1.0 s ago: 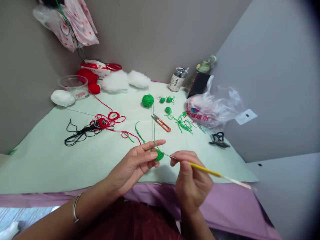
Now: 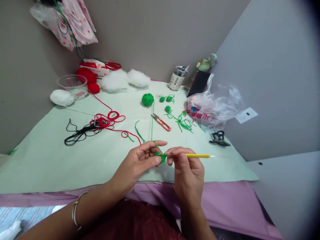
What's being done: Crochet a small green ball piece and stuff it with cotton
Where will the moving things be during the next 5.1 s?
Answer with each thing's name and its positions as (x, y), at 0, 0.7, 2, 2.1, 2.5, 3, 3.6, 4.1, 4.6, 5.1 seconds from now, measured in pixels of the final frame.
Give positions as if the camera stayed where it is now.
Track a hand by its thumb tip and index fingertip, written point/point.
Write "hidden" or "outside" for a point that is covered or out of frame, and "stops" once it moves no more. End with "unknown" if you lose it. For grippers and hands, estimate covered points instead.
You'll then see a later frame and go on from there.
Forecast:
yellow-handled crochet hook: (196, 156) (199, 155) (200, 157) (200, 159) (201, 155) (195, 168) (188, 185) (197, 155) (200, 162) (186, 186)
left hand: (165, 156)/(167, 143) (163, 156)/(165, 141) (167, 159)/(168, 142) (168, 161)/(170, 145) (164, 157)/(166, 145) (169, 157)/(170, 142) (166, 153)/(169, 144) (163, 157)/(167, 146) (160, 159)/(165, 152) (161, 157)/(165, 145)

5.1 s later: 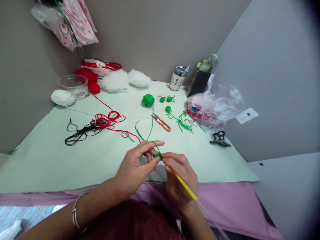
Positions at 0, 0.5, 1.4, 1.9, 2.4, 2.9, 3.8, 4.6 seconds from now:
yellow-handled crochet hook: (186, 187) (202, 160) (194, 157) (193, 151) (197, 157) (202, 159) (198, 167) (196, 154)
small green crochet piece: (158, 156) (162, 160) (161, 161) (156, 164) (163, 160) (159, 159) stops
left hand: (161, 157)/(165, 145) (164, 158)/(168, 145) (165, 157)/(168, 144) (161, 165)/(173, 149) (167, 159)/(169, 145) (163, 158)/(166, 146) (167, 158)/(168, 143) (168, 162)/(167, 145)
right hand: (165, 164)/(158, 160) (182, 155)/(173, 158) (178, 153)/(170, 156) (182, 150)/(175, 156) (180, 153)/(173, 155) (184, 155)/(175, 157) (173, 156)/(166, 154) (181, 151)/(173, 154)

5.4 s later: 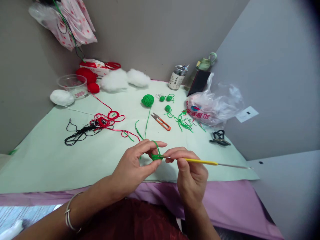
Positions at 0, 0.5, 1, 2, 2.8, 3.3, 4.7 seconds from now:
yellow-handled crochet hook: (201, 162) (200, 153) (199, 152) (198, 161) (200, 171) (200, 156) (218, 152)
small green crochet piece: (157, 157) (160, 159) (159, 158) (157, 158) (156, 157) (158, 162) (150, 159)
left hand: (159, 160)/(165, 151) (165, 163)/(168, 146) (164, 164)/(167, 147) (161, 162)/(166, 148) (162, 154)/(166, 142) (162, 162)/(173, 145) (151, 156)/(154, 120)
right hand: (179, 156)/(170, 158) (184, 151)/(175, 155) (183, 150)/(174, 154) (175, 156)/(167, 160) (176, 160)/(169, 158) (184, 153)/(176, 157) (190, 144)/(172, 150)

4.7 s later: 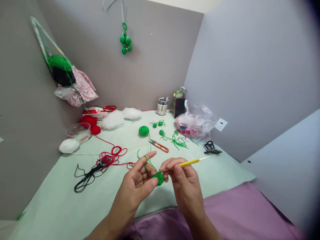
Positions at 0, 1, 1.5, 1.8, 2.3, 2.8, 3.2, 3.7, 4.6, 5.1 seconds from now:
yellow-handled crochet hook: (188, 163) (188, 173) (190, 163) (188, 171) (185, 164) (186, 161) (191, 167) (174, 204) (190, 166) (190, 165)
left hand: (158, 175)/(154, 152) (163, 172)/(159, 158) (162, 170)/(161, 161) (164, 172)/(161, 158) (164, 175)/(164, 161) (164, 176)/(161, 161) (163, 177)/(161, 162) (165, 175)/(161, 159) (162, 170)/(163, 161) (166, 175)/(163, 162)
right hand: (175, 162)/(168, 168) (170, 168)/(163, 171) (175, 163)/(167, 167) (170, 168)/(162, 169) (174, 164)/(167, 170) (176, 162)/(170, 168) (177, 168)/(169, 172) (166, 182)/(159, 179) (176, 165)/(170, 168) (178, 166)/(170, 170)

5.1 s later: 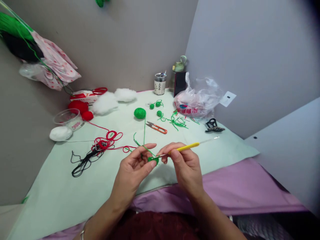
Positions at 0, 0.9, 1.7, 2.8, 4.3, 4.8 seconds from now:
yellow-handled crochet hook: (186, 147) (195, 163) (184, 150) (188, 174) (165, 192) (186, 153)
right hand: (171, 149)/(162, 154) (170, 159)/(161, 158) (169, 150)/(162, 154) (166, 166)/(156, 165) (158, 166)/(147, 166) (170, 154)/(163, 158)

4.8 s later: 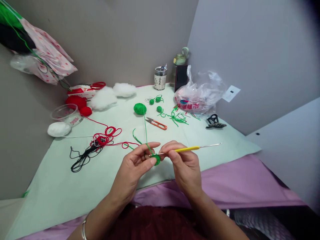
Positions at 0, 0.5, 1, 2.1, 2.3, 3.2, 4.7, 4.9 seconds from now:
yellow-handled crochet hook: (186, 149) (183, 145) (187, 151) (179, 178) (187, 147) (188, 145) (196, 150) (197, 150)
left hand: (158, 156)/(158, 144) (159, 158)/(159, 140) (159, 156)/(154, 139) (157, 152)/(156, 141) (155, 151)/(151, 136) (158, 156)/(158, 143) (158, 155)/(158, 153) (158, 155)/(157, 153)
right hand: (169, 150)/(162, 154) (171, 147)/(165, 152) (168, 150)/(160, 150) (162, 159)/(154, 158) (171, 147)/(166, 149) (174, 146)/(167, 150) (178, 149)/(171, 151) (178, 149)/(172, 151)

